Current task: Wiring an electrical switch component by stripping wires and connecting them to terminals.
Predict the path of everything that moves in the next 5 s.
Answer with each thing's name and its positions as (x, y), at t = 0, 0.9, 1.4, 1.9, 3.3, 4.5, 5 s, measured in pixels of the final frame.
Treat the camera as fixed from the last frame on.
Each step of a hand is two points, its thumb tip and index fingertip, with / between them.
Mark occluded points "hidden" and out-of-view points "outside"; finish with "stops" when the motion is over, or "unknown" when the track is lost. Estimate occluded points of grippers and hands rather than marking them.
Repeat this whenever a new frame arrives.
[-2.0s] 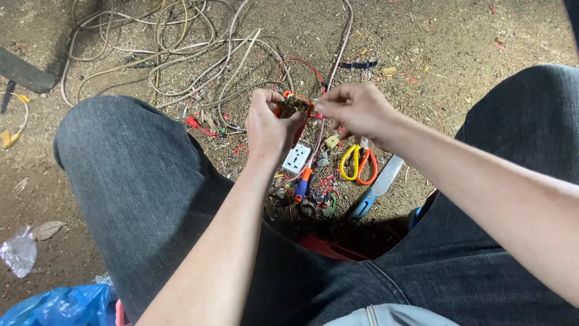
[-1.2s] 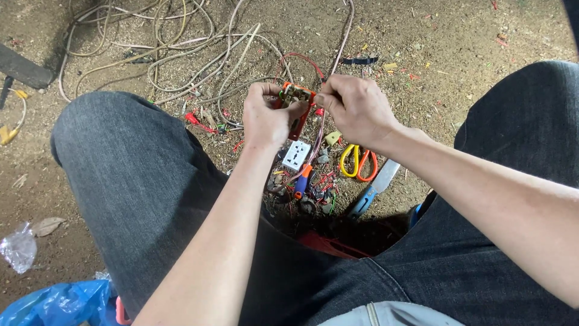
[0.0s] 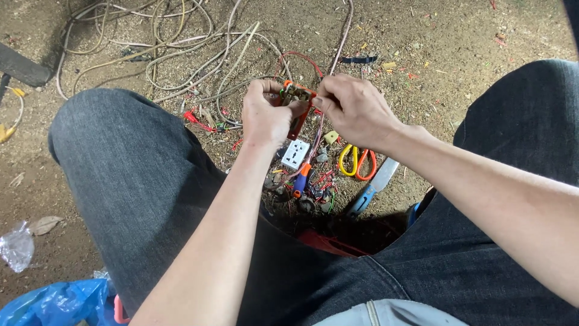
right hand: (321, 97)/(324, 109) (316, 105)/(320, 108) (320, 104)/(322, 111) (335, 102)/(339, 109) (333, 85)/(333, 106) (318, 109)/(317, 99) (321, 101)/(319, 101)

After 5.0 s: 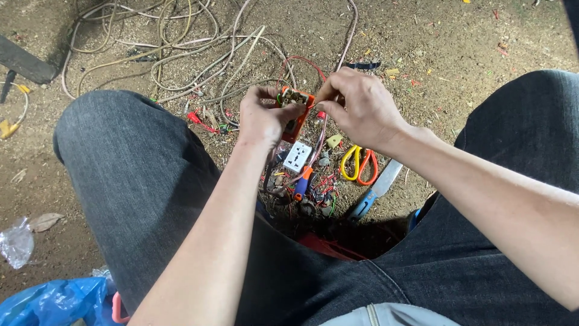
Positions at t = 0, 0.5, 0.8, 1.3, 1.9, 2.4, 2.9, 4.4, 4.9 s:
orange electrical socket box: (294, 110) (293, 108) (293, 106) (292, 107) (298, 100) (297, 102) (299, 105) (302, 98) (303, 94)
left hand: (301, 104)/(280, 95) (296, 101)/(278, 94) (298, 100)/(276, 89) (298, 101)/(275, 91) (305, 101)/(286, 85) (292, 86)/(283, 87) (292, 97)/(287, 99) (291, 83)/(292, 85) (297, 86)/(288, 79)
right hand: (323, 102)/(322, 102) (322, 92)/(326, 102) (322, 95)/(329, 102) (319, 93)/(324, 102) (336, 102)/(332, 105) (313, 84)/(317, 82) (308, 83)/(314, 83) (317, 75)/(314, 73) (317, 75)/(312, 73)

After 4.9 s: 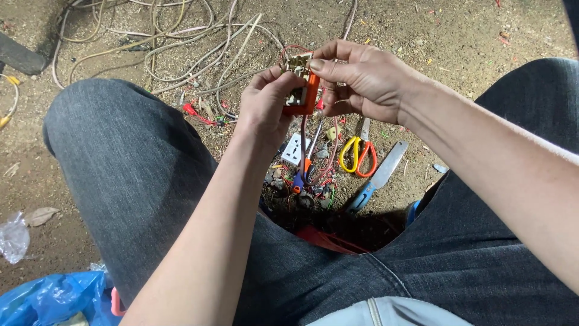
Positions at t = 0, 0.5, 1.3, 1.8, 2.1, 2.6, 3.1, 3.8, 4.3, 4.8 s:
left hand: (295, 77)/(286, 70) (300, 83)/(284, 73) (297, 80)/(281, 68) (290, 77)/(277, 68) (291, 75)/(278, 65) (290, 75)/(275, 64) (297, 79)/(277, 64) (301, 84)/(282, 61) stops
right hand: (317, 65)/(310, 63) (321, 78)/(321, 76) (319, 78)/(319, 70) (310, 72)/(308, 64) (306, 60)/(305, 60) (317, 71)/(317, 66) (321, 76)/(323, 75) (322, 76)/(325, 76) (320, 75)/(321, 80) (316, 73)/(318, 68)

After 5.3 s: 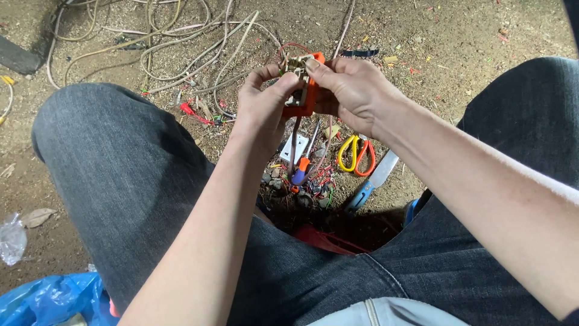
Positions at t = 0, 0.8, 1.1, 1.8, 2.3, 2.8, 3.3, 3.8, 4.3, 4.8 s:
left hand: (295, 77)/(282, 69) (289, 74)/(285, 76) (292, 76)/(280, 72) (297, 81)/(278, 59) (297, 84)/(281, 63) (300, 71)/(283, 69) (303, 68)/(283, 70) (289, 76)/(281, 66) (288, 77)/(279, 64) (279, 83)/(274, 74)
right hand: (313, 66)/(312, 75) (313, 62)/(311, 70) (312, 73)/(321, 75) (316, 70)/(314, 75) (315, 73)/(315, 78) (310, 68)/(318, 75) (311, 73)/(317, 70) (310, 77)/(316, 77) (312, 76)/(314, 75) (304, 79)/(317, 74)

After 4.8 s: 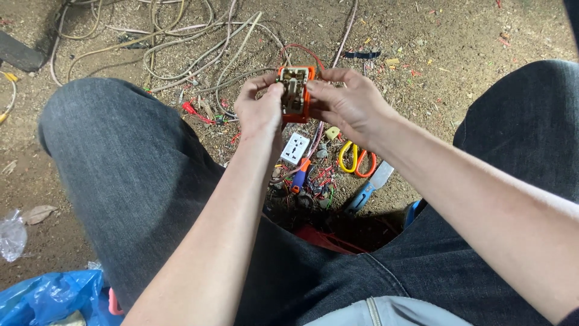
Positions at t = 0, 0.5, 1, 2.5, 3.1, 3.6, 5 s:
orange electrical socket box: (295, 93) (308, 97) (312, 98) (318, 94) (311, 89) stops
left hand: (282, 86)/(277, 77) (290, 89)/(289, 79) (296, 89)/(293, 82) (301, 85)/(297, 78) (294, 82)/(292, 75) (294, 85)/(291, 76) (290, 85)/(284, 81)
right hand: (307, 82)/(320, 78) (318, 87)/(328, 88) (326, 85)/(329, 87) (343, 76)/(336, 81) (323, 76)/(333, 82) (332, 70)/(336, 77) (337, 68)/(340, 69)

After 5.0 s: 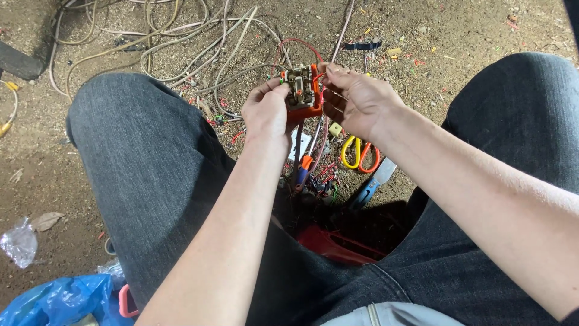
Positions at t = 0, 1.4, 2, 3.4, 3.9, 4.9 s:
orange electrical socket box: (302, 91) (298, 90) (294, 88) (279, 89) (306, 85) (283, 101)
left hand: (284, 85)/(278, 81) (282, 84)/(275, 76) (279, 80)/(279, 69) (262, 86)/(259, 74) (288, 80)/(287, 67) (269, 95)/(266, 87)
right hand: (331, 66)/(335, 67) (326, 69)/(328, 75) (332, 59)/(326, 103) (353, 44)/(347, 75) (329, 79)/(336, 93) (331, 73)/(330, 97)

